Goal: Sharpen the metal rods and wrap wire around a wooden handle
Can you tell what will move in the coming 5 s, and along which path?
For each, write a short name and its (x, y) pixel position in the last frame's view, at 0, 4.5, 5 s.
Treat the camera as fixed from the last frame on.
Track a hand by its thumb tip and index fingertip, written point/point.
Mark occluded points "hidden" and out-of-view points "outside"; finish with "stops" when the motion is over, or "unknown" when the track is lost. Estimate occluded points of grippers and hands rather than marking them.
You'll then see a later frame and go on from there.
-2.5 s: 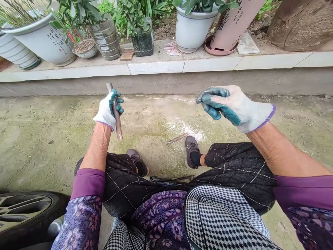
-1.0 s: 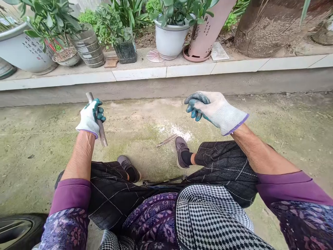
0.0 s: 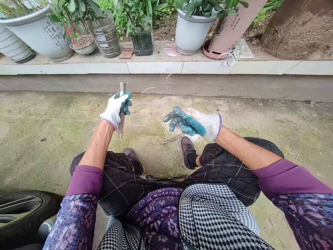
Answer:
right hand: (170, 112)/(166, 122) (177, 109)/(175, 113) (161, 116)/(161, 117)

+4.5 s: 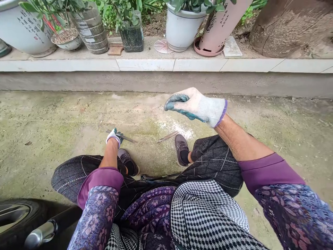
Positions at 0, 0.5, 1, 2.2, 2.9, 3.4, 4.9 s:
thin silver wire: hidden hidden (149, 117) (143, 109) (143, 105) (142, 104) (134, 114)
right hand: (168, 108)/(166, 112) (153, 115)/(152, 116) (152, 114)/(151, 117) (149, 106)/(150, 107) (146, 106)/(153, 106) (156, 98)/(160, 96) (155, 103)/(157, 103)

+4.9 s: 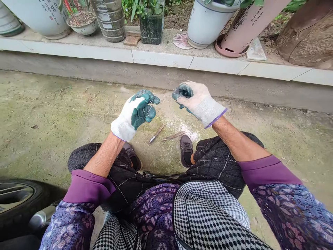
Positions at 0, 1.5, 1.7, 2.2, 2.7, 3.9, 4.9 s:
thin silver wire: (151, 109) (155, 101) (161, 103) (161, 103) (163, 105) (165, 106) (168, 94)
left hand: (153, 95)/(151, 101) (146, 96)/(144, 96) (148, 99)/(145, 98) (146, 91)/(146, 90) (161, 108)/(161, 101) (163, 110)/(161, 108) (161, 109)/(161, 106)
right hand: (173, 100)/(175, 100) (166, 109)/(164, 109) (168, 106)/(168, 104) (170, 102)/(170, 103) (161, 108)/(164, 110) (167, 112)/(169, 110) (161, 102)/(165, 101)

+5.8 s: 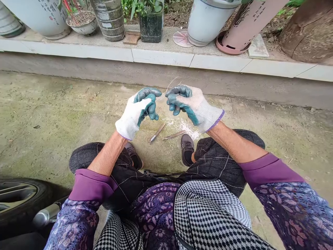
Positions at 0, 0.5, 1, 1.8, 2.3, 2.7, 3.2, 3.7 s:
thin silver wire: (171, 85) (173, 88) (170, 95) (177, 86) (175, 86) (178, 87) (178, 87) (185, 92)
left hand: (154, 97)/(159, 94) (161, 98)/(161, 97) (163, 105)/(160, 105) (161, 100)/(160, 100) (161, 106)/(160, 105) (164, 108)/(161, 108) (160, 106)/(158, 103) (159, 112)/(162, 108)
right hand: (165, 95)/(168, 97) (161, 101)/(167, 103) (162, 105)/(167, 105) (167, 97)/(172, 99) (170, 96)/(173, 98) (171, 97)/(175, 100) (174, 93)/(176, 101) (164, 106)/(171, 113)

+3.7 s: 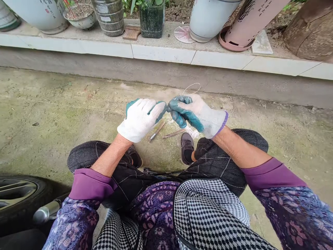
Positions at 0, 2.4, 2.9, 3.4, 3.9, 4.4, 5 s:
thin silver wire: (186, 90) (177, 118) (170, 87) (183, 84) (174, 83) (167, 84) (171, 85)
left hand: (159, 110)/(162, 107) (167, 119)/(164, 115) (160, 97)/(161, 97) (162, 103)/(160, 94) (163, 107)/(163, 100) (162, 106)/(161, 104) (161, 101)/(158, 97)
right hand: (165, 105)/(171, 112) (178, 115)/(179, 116) (180, 104)/(182, 106) (187, 101)/(187, 103) (179, 104)/(180, 105) (188, 83)/(187, 94) (170, 102)/(172, 106)

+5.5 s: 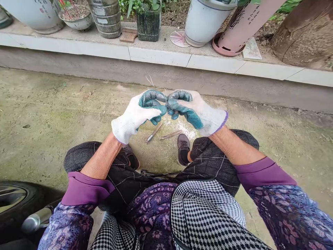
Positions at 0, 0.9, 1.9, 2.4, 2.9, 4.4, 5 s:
thin silver wire: (162, 99) (170, 90) (167, 95) (163, 95) (168, 92) (166, 106) (156, 108)
left hand: (163, 112)/(163, 101) (159, 110)/(156, 108) (159, 103)/(158, 103) (160, 111)/(161, 107) (161, 109)/(161, 107) (160, 112)/(162, 108) (151, 92)/(151, 92)
right hand: (165, 102)/(170, 105) (173, 93)/(177, 99) (177, 91)/(178, 95) (171, 95)/(173, 98) (182, 89)/(184, 90) (165, 102)/(169, 108) (168, 111)/(167, 113)

